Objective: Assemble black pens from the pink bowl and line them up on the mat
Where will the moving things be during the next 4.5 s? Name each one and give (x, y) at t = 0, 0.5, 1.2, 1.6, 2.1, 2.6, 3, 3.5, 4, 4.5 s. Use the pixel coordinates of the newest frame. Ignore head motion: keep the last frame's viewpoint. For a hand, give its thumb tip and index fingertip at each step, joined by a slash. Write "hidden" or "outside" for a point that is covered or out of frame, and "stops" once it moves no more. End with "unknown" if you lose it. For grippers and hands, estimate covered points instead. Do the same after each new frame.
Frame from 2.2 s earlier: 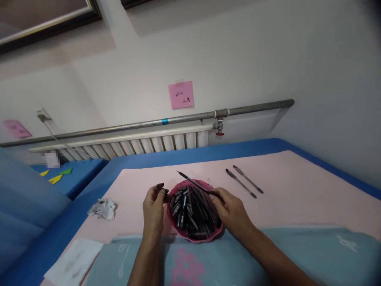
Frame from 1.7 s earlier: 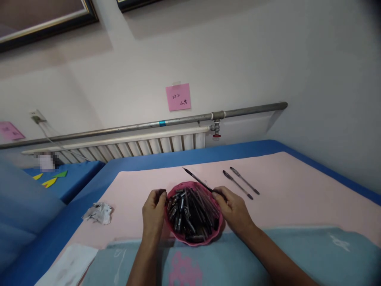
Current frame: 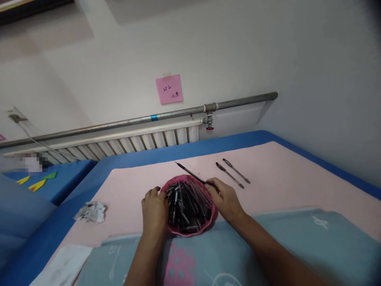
black pen with clear barrel: (194, 176) (194, 175) (178, 192) (178, 192) (178, 193) (178, 195) stops
left hand: (165, 197)/(168, 192) (164, 193)/(166, 192) (152, 186)/(150, 184) (153, 186)/(150, 184) (155, 186)/(154, 184) stops
right hand: (207, 184)/(204, 187) (208, 184)/(204, 187) (196, 197)/(191, 198) (196, 197)/(192, 198) (195, 198)/(191, 198) (192, 200)/(188, 204) (192, 197)/(192, 205) (192, 199)/(186, 199) (189, 203)/(185, 200) (189, 203)/(185, 202)

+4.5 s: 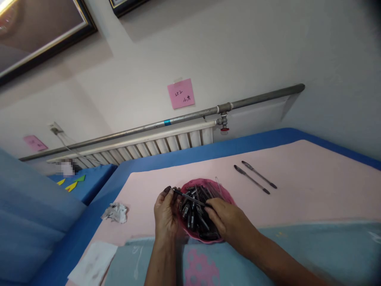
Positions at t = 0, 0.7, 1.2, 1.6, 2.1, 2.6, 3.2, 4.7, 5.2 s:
black pen with clear barrel: (195, 201) (195, 202) (198, 200) (204, 186) (203, 186) (204, 189) (204, 189) (251, 178) (249, 176)
clear pen cap with black clip: hidden hidden hidden hidden (184, 191) (178, 189) (177, 191) (240, 169) (240, 169)
left hand: (173, 190)/(170, 189) (175, 190)/(171, 188) (176, 187)/(174, 185) (194, 221)/(203, 215) (182, 195)/(183, 189) (174, 192)/(174, 188) (173, 193)/(174, 189) (181, 193)/(180, 188) (184, 194)/(181, 189)
right hand: (208, 209)/(204, 207) (208, 208)/(206, 213) (210, 204)/(212, 212) (215, 194)/(216, 201) (219, 192)/(215, 193) (222, 191)/(217, 192) (224, 191)/(219, 192) (268, 182)/(264, 182) (257, 186)/(250, 187)

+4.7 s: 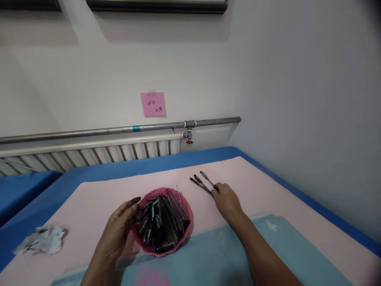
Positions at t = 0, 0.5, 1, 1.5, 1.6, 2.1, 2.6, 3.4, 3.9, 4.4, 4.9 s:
black pen with clear barrel: hidden hidden hidden hidden hidden (172, 197) (163, 208) (162, 208) (160, 208) stops
thin pen ink refill: hidden hidden hidden hidden hidden (140, 199) (131, 201) stops
left hand: (139, 204)/(139, 198) (142, 204)/(141, 199) (155, 210)/(156, 211) (168, 219)/(166, 220) (168, 220)/(165, 221) (148, 204)/(146, 210) (137, 200)/(131, 202) stops
right hand: (215, 189)/(213, 189) (207, 193)/(203, 194) (188, 197)/(186, 200) (180, 208)/(180, 208) (181, 207)/(180, 208) (180, 202)/(176, 204) (174, 211)/(173, 215) (175, 211)/(174, 215) (175, 211)/(174, 215) (176, 211)/(175, 215) (173, 214)/(173, 218)

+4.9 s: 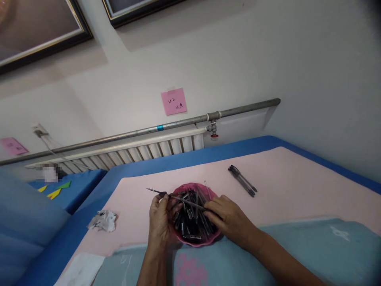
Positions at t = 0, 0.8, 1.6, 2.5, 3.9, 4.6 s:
black pen with clear barrel: (189, 203) (189, 203) (189, 203) (165, 195) (208, 208) (205, 210)
thin pen ink refill: (164, 194) (164, 193) (185, 199) (163, 193) hidden hidden
left hand: (170, 194)/(165, 195) (170, 194)/(167, 196) (193, 203)/(194, 200) (169, 196)/(170, 190) (206, 221)/(211, 213) (208, 217)/(214, 217)
right hand: (206, 209)/(205, 213) (207, 209)/(205, 213) (203, 213)/(197, 210) (220, 215)/(216, 215) (218, 192)/(214, 186) (209, 203)/(207, 191)

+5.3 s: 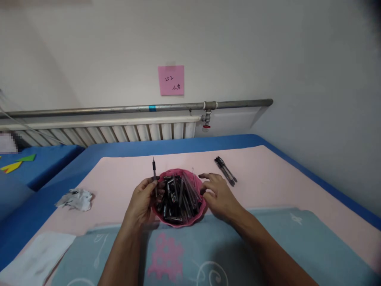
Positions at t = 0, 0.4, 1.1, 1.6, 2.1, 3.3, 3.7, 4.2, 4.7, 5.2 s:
right hand: (206, 194)/(200, 195) (200, 201)/(195, 198) (181, 204)/(175, 204) (180, 201)/(176, 203) (193, 185)/(187, 185) (185, 190)/(178, 185) (198, 185)/(194, 187) (193, 187)/(190, 188) (196, 181)/(191, 181) (200, 189)/(193, 190)

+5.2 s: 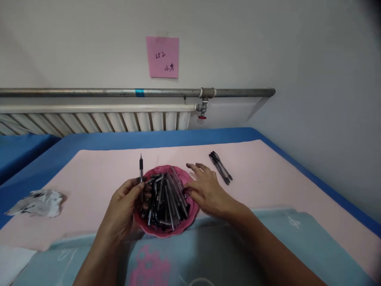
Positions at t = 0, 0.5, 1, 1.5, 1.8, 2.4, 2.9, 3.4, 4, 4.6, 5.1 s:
black pen with clear barrel: (142, 177) (143, 177) (143, 177) (142, 177) (143, 177) (142, 177) (145, 178) (152, 186) (154, 187) (155, 188) (158, 187)
left hand: (149, 183)/(146, 182) (149, 183)/(147, 183) (149, 182)/(147, 183) (149, 181)/(147, 183) (149, 183)/(147, 183) (149, 181)/(147, 182) (151, 180)/(151, 178) (160, 185)/(158, 183) (165, 187)/(162, 185) (167, 188)/(162, 185) (168, 189)/(164, 187)
right hand: (192, 189)/(184, 190) (192, 194)/(185, 192) (184, 214)/(185, 212) (188, 202)/(185, 206) (182, 214)/(185, 210) (192, 189)/(191, 195) (188, 176)/(182, 175) (177, 192)/(174, 189) (179, 193)/(177, 196) (177, 198)/(174, 196) (176, 199)/(176, 201)

